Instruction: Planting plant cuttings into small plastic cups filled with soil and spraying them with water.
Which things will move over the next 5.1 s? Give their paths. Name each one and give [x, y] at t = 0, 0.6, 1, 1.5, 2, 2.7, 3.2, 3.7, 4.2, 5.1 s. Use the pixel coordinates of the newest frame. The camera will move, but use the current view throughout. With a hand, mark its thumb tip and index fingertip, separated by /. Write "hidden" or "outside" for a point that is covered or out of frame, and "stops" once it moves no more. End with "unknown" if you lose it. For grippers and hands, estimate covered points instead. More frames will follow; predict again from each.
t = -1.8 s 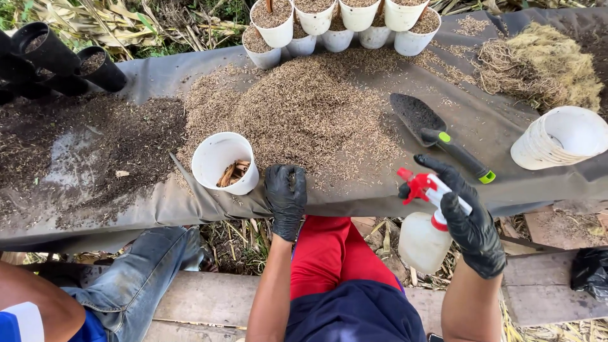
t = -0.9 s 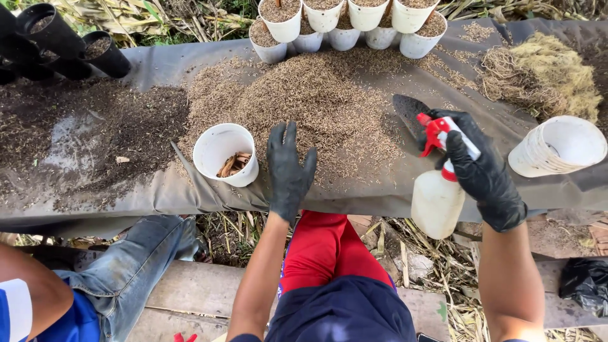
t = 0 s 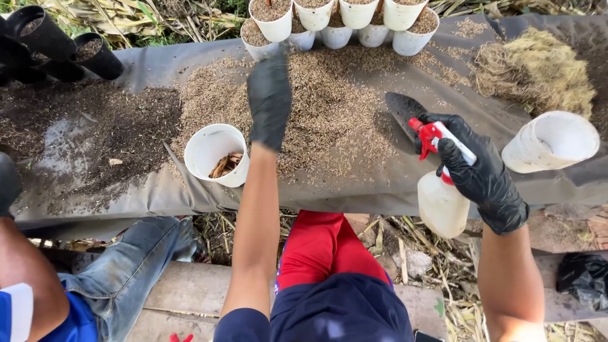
white spray bottle with red trigger: [444, 188] [452, 179] [517, 190] [487, 188] [457, 189] [431, 172] [445, 148] [444, 152] [478, 123] [434, 118]
black garden trowel with green accents: [409, 116] [409, 116] [437, 135] [405, 109] [240, 99] [275, 91] [267, 102] [224, 90] [226, 92] [205, 89]
left hand: [287, 63]/[289, 61] [317, 91]/[318, 84] [471, 160]/[465, 153] [374, 123]/[394, 109] [216, 93]/[227, 101] [259, 107]/[254, 111] [249, 110]/[243, 114] [211, 95]/[206, 97] [222, 82]/[216, 88] [205, 85]/[198, 86]
right hand: [443, 134]/[424, 118] [448, 130]/[446, 103] [528, 126]/[509, 106] [491, 132]/[477, 110] [445, 141]/[433, 125] [395, 124]/[391, 108] [401, 91]/[399, 84] [392, 115]/[388, 102] [425, 62]/[433, 58] [381, 66]/[392, 57]

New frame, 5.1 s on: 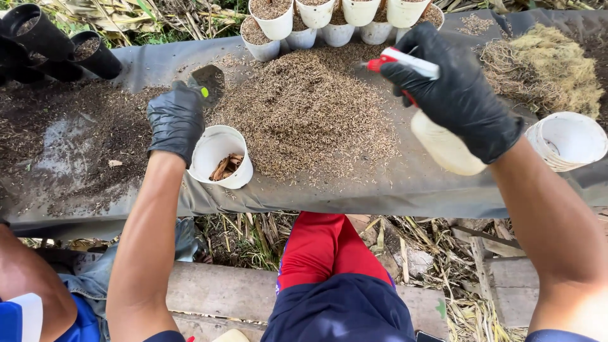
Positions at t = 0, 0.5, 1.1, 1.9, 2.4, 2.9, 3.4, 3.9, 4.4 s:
white spray bottle with red trigger: [439, 123] [439, 156] [471, 148] [451, 117] [447, 129] [398, 151] [305, 210] [205, 261] [192, 275]
black garden trowel with green accents: [204, 91] [187, 91] [211, 91] [289, 149] [320, 95] [308, 101] stops
left hand: [204, 87]/[198, 87] [183, 92]/[181, 95] [200, 110]/[183, 113] [280, 194]/[269, 163] [309, 128]/[305, 108] [381, 178]/[362, 138] [324, 217]/[310, 192] [208, 260]/[198, 261] [193, 277]/[183, 275]
right hand: [385, 69]/[396, 60] [383, 117]/[381, 102] [430, 99]/[436, 81] [479, 63]/[484, 36] [479, 79]/[483, 56] [406, 128]/[418, 87] [344, 246]/[332, 149] [416, 188]/[393, 161] [495, 198]/[471, 172]

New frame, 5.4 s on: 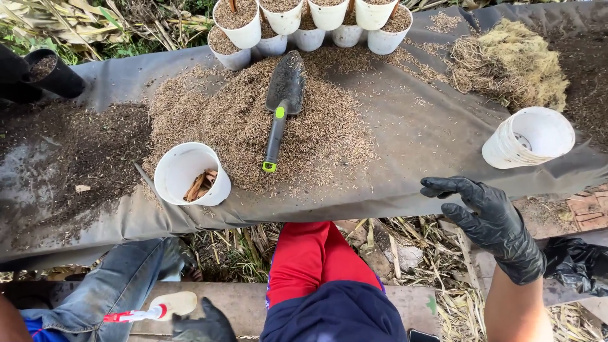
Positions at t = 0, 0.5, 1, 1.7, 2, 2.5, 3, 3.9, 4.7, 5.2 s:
black garden trowel with green accents: [281, 109] [281, 109] [281, 109] [281, 109] [281, 109] [281, 109] [281, 109] [281, 109] [284, 108] [324, 102]
white plastic cup with drainage holes: [539, 135] [539, 135] [539, 135] [539, 135] [542, 133] [543, 133] [547, 137] [339, 188] [260, 204] [250, 217]
right hand: [443, 208]/[432, 184] [440, 210]/[429, 186] [380, 204]/[368, 180] [397, 145]/[399, 133] [518, 133]/[525, 141] [533, 143]/[542, 156] [549, 150]/[553, 153] [357, 201]/[361, 194] [267, 151]/[269, 141] [333, 126]/[338, 117]

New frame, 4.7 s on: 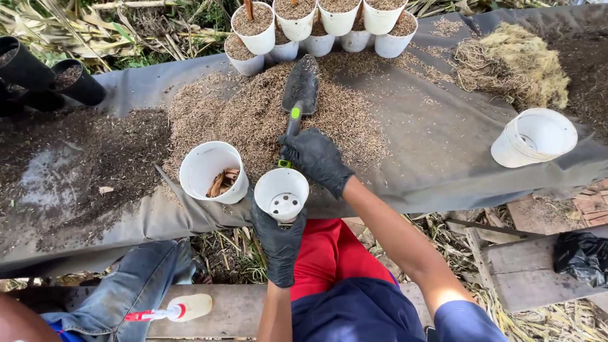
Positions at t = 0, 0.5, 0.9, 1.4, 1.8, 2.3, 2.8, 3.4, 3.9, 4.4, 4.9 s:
black garden trowel with green accents: [296, 109] [336, 101] [346, 107] [351, 110] [412, 115] [369, 113] [355, 116] [349, 114] [347, 112] [358, 113] [372, 113]
white plastic cup with drainage holes: [281, 196] [271, 209] [280, 204] [289, 201] [296, 163] [295, 157] [298, 156] [297, 156] [302, 153] [315, 156] [319, 148]
left hand: [303, 206]/[254, 192] [299, 216]/[242, 205] [305, 213]/[253, 199] [311, 211]/[262, 194] [312, 176]/[268, 152] [310, 171]/[263, 143] [310, 173]/[267, 144] [312, 172]/[266, 142] [311, 170]/[267, 139] [322, 173]/[279, 140] [329, 161]/[287, 132]
right hand: [282, 150]/[282, 140] [346, 122]/[350, 114] [373, 137]/[367, 127] [379, 135]/[377, 125] [449, 138]/[439, 121] [405, 116]/[397, 103] [381, 122]/[379, 112] [376, 120]/[374, 111] [372, 122]/[372, 112] [381, 124]/[381, 112] [406, 106]/[394, 101]

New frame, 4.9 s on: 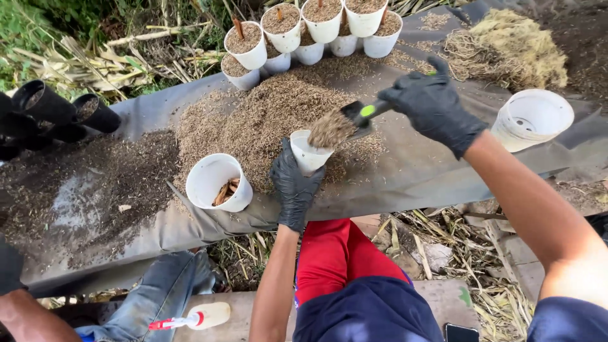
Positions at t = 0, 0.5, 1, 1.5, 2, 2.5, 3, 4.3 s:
black garden trowel with green accents: [363, 113] [375, 80] [345, 102] [340, 104] [352, 107] [353, 113] [404, 106] [351, 121]
right hand: [395, 103]/[383, 99] [396, 63]/[405, 64] [368, 101]/[372, 100] [360, 108]/[363, 101] [375, 114]/[374, 99] [385, 99]/[371, 95] [435, 97]/[430, 89] [384, 105]/[372, 108]

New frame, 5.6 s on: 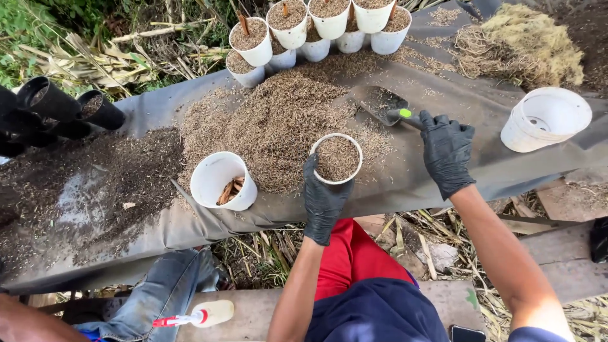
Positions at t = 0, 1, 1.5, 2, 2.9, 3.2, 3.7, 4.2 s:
black garden trowel with green accents: [401, 113] [364, 124] [400, 118] [426, 110] [420, 110] stops
white plastic cup with drainage holes: [336, 160] [313, 172] [340, 142] [365, 134] [370, 144] [369, 148] [365, 160] [364, 159]
left hand: [353, 177]/[314, 155] [332, 186]/[289, 164] [354, 157]/[315, 130] [377, 153]/[341, 121] [383, 165]/[345, 130] [378, 169]/[342, 131] [371, 180]/[337, 139] [370, 182]/[345, 138]
right hand: [425, 133]/[421, 115] [394, 135]/[386, 121] [443, 116]/[428, 106] [455, 123]/[457, 105] [405, 151]/[394, 119] [391, 157]/[392, 123] [383, 169]/[387, 136] [379, 167]/[387, 134]

